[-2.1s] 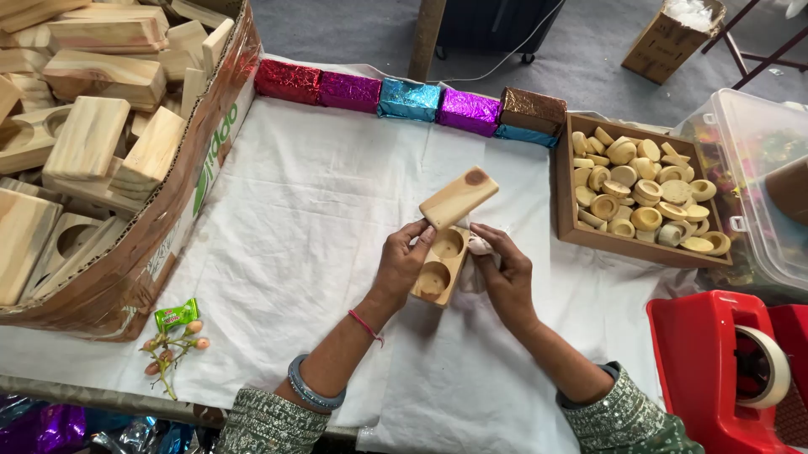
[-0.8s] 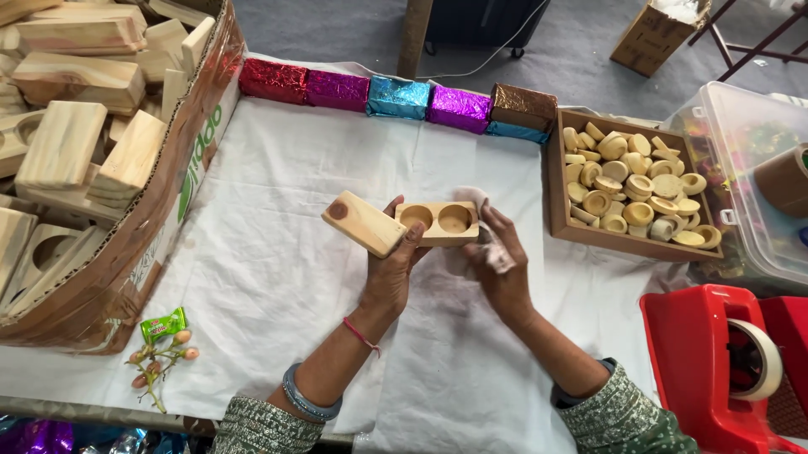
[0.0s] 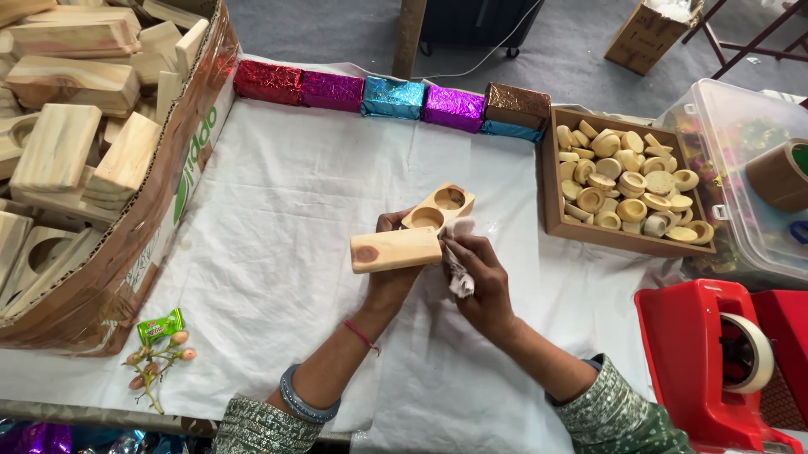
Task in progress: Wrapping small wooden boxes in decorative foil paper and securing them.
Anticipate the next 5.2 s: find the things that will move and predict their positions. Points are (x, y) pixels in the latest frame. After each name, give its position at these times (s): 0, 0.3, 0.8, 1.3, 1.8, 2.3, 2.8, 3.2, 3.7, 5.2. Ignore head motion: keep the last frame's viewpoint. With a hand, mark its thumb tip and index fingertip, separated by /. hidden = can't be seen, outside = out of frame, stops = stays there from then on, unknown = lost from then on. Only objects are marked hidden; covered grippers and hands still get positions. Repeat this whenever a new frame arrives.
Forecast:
wooden two-well box with swivel lid: (418, 231) (422, 228) (422, 230) (442, 210) (426, 219) (443, 234) (454, 249) (452, 264) (422, 232) (387, 215)
pale pink wiping cloth: (458, 259) (498, 246) (471, 223) (460, 255) (485, 253) (464, 267) (490, 214) (478, 221) (497, 235) (438, 262)
left hand: (439, 247)/(413, 214) (442, 248)/(417, 203) (434, 254)/(417, 212) (433, 229)/(421, 188) (400, 211)/(435, 223) (427, 227)/(438, 207) (435, 232)/(459, 246) (447, 241)/(463, 252) (387, 208)/(423, 219) (397, 227)/(384, 197)
right hand: (451, 270)/(445, 237) (503, 233)/(502, 231) (463, 251)/(464, 213) (443, 258)/(451, 225) (474, 255)/(477, 232) (449, 269)/(445, 253) (497, 230)/(478, 202) (455, 254)/(452, 236) (496, 230)/(488, 213) (416, 267)/(437, 234)

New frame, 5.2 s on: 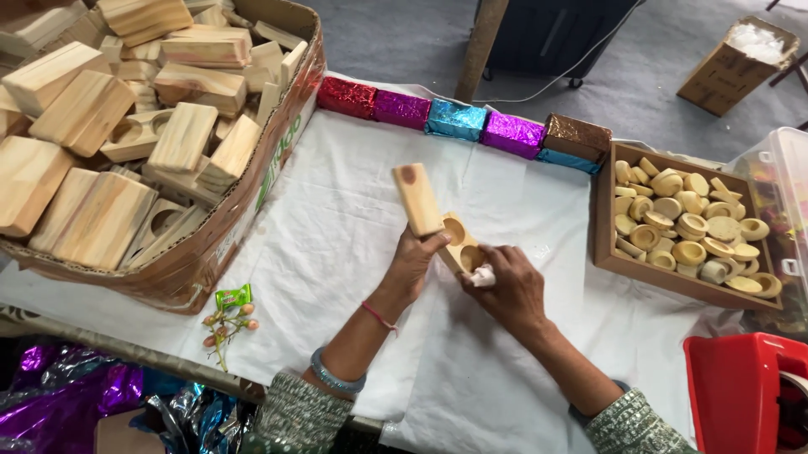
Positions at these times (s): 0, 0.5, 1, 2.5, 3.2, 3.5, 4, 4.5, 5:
wooden two-well box with swivel lid: (438, 223) (417, 248) (417, 248) (422, 243) (424, 241) (445, 238) (468, 254) (440, 250) (435, 256)
pale pink wiping cloth: (481, 275) (493, 272) (497, 268) (503, 251) (467, 275) (527, 257) (488, 310) (532, 258) (494, 251)
left hand: (445, 236)/(436, 207) (386, 376)/(393, 375) outside/(376, 441) (442, 273)/(421, 211) (450, 266)/(437, 225) (469, 264)/(456, 217) (484, 281)/(494, 227) (458, 277)/(465, 225) (482, 303)/(483, 273)
right hand: (459, 277)/(483, 248) (473, 283)/(477, 242) (492, 278)/(494, 243) (506, 255)/(506, 224) (490, 286)/(477, 265) (530, 254)/(533, 233) (492, 289)/(490, 271) (548, 260)/(546, 245) (500, 249)/(495, 234)

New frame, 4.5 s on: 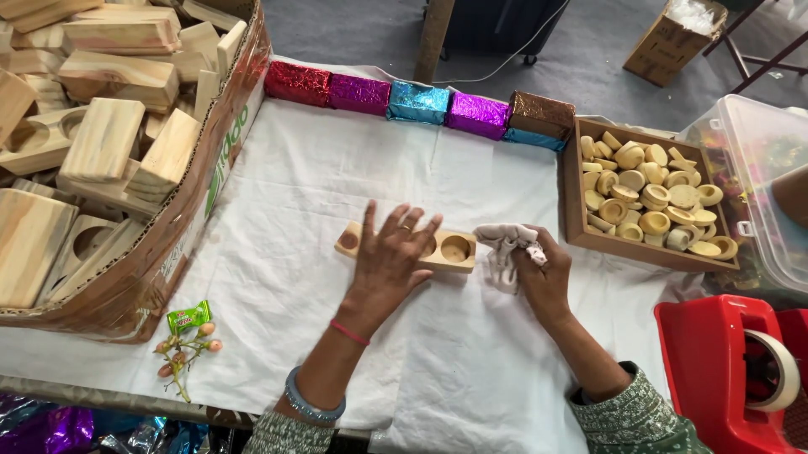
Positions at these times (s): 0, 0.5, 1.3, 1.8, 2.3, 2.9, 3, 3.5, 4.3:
pale pink wiping cloth: (509, 250) (469, 246) (482, 239) (347, 246) (533, 248) (568, 278) (568, 278) (568, 278) (541, 276)
small round wooden cup: hidden hidden hidden hidden hidden hidden (639, 180) (492, 231) (477, 248)
left hand: (432, 273)/(435, 218) (458, 296)/(457, 265) (443, 281)/(455, 269) (453, 283)/(461, 273) (449, 282)/(457, 265) (499, 267)/(499, 260) (504, 276)/(505, 271) (473, 245)/(496, 246) (470, 250)/(478, 235)
right hand: (520, 246)/(518, 231) (472, 239)/(466, 224) (493, 244)/(472, 219) (366, 244)/(338, 236) (518, 255)/(502, 237) (657, 167)/(664, 159) (635, 178)/(649, 168) (506, 245)/(507, 226) (521, 274)/(528, 234)

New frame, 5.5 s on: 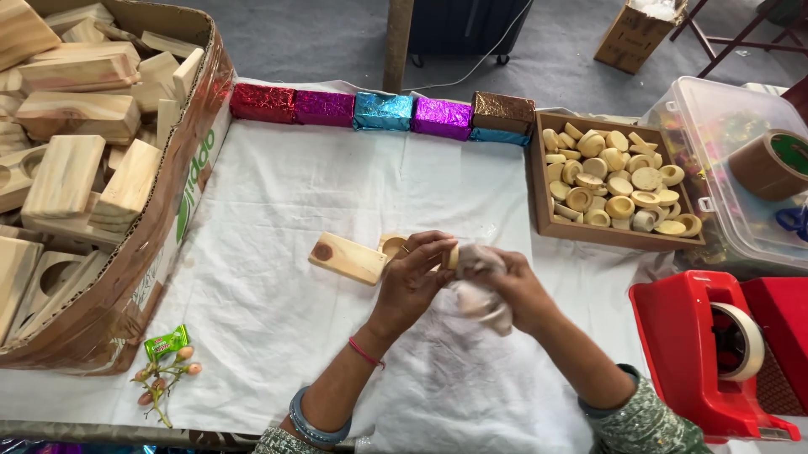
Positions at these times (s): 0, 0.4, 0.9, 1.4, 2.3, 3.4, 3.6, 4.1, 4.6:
pale pink wiping cloth: (481, 285) (455, 288) (450, 286) (457, 271) (456, 272) (461, 268) (463, 268) (463, 281) (480, 261)
small round wooden cup: (453, 257) (443, 257) (439, 249) (441, 256) (446, 267) (448, 265) (445, 260) (445, 261) (428, 252)
left hand: (452, 272)/(455, 239) (440, 254)/(450, 252) (440, 257)/(445, 238) (448, 274)/(457, 265) (448, 270)/(459, 267) (455, 282)/(457, 260) (449, 274)/(454, 255) (445, 277)/(446, 242) (419, 250)/(425, 223)
right hand: (471, 278)/(458, 257) (453, 298)/(448, 270) (464, 287)/(448, 252) (455, 282)/(449, 246) (460, 272)/(454, 245) (462, 272)/(456, 242) (468, 270)/(463, 241) (462, 283)/(454, 258) (484, 255)/(480, 241)

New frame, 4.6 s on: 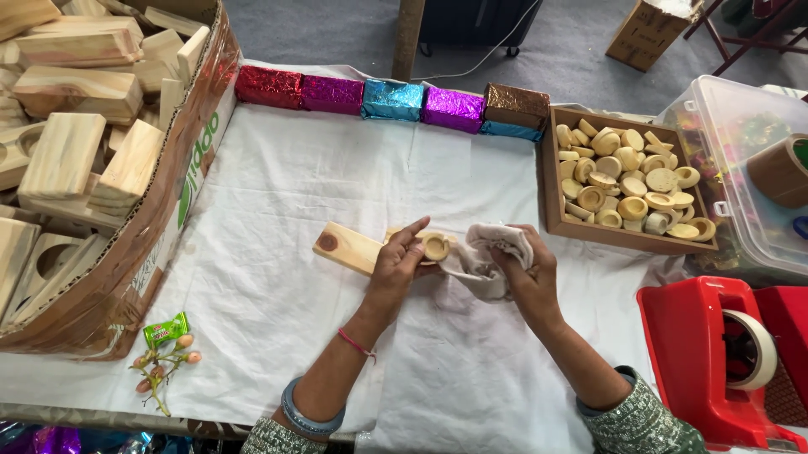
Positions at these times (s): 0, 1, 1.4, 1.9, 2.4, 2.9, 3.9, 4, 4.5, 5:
pale pink wiping cloth: (490, 259) (469, 266) (476, 276) (473, 277) (471, 274) (467, 277) (520, 242) stops
small round wooden cup: (434, 247) (453, 261) (452, 253) (460, 266) (462, 258) (453, 254) (435, 252) (436, 251) (401, 241) (397, 244)
left hand: (426, 245)/(433, 217) (459, 275)/(453, 266) (449, 262)/(450, 260) (455, 265)/(459, 271) (456, 268)/(467, 250) (453, 265)/(462, 245) (431, 245)/(424, 231) (431, 246)/(426, 228) (328, 200)/(333, 189) (362, 204)/(368, 199)
right hand: (493, 252)/(489, 238) (469, 268)/(466, 244) (482, 255)/(478, 239) (466, 271)/(466, 251) (472, 266)/(474, 246) (469, 262)/(473, 246) (459, 264)/(464, 224) (443, 272)/(444, 230) (405, 255)/(407, 227) (417, 255)/(417, 228)

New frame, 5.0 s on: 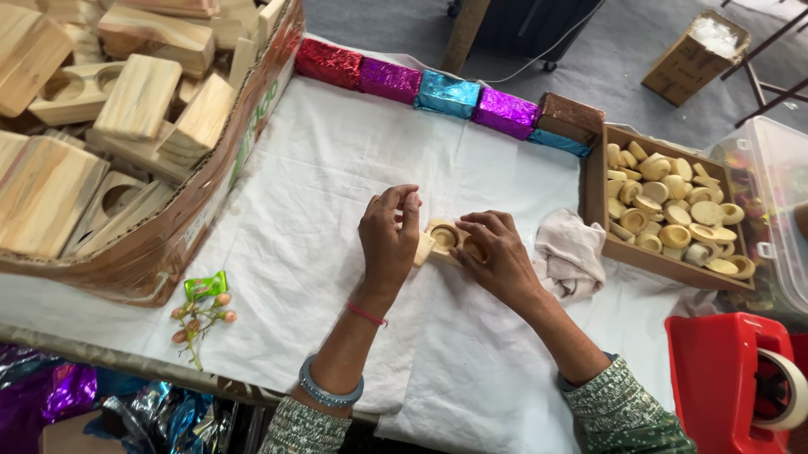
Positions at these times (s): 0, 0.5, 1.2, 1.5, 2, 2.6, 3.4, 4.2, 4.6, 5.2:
pale pink wiping cloth: (568, 255) (568, 255) (568, 255) (568, 255) (568, 255) (549, 242) (524, 261) (512, 272) (521, 266) (527, 267)
small round wooden cup: hidden hidden hidden (554, 214) (495, 255) (491, 255) (502, 254) (494, 252) (494, 263) hidden
left hand: (414, 193)/(419, 189) (479, 243)/(481, 239) (500, 275)/(502, 272) (496, 265)/(508, 250) (487, 258)/(502, 252) (478, 251)/(497, 246) (501, 268)/(509, 236) (493, 256)/(500, 245) (497, 267)/(509, 267) (508, 272)/(518, 268)
right hand: (455, 251)/(459, 225) (656, 205)/(658, 198) (654, 193)/(666, 185) (559, 224)/(574, 213) (498, 273)/(508, 256) (536, 264)/(543, 232) (510, 282)/(514, 252) (514, 282)/(507, 262) (510, 280)/(511, 247) (512, 274)/(516, 247)

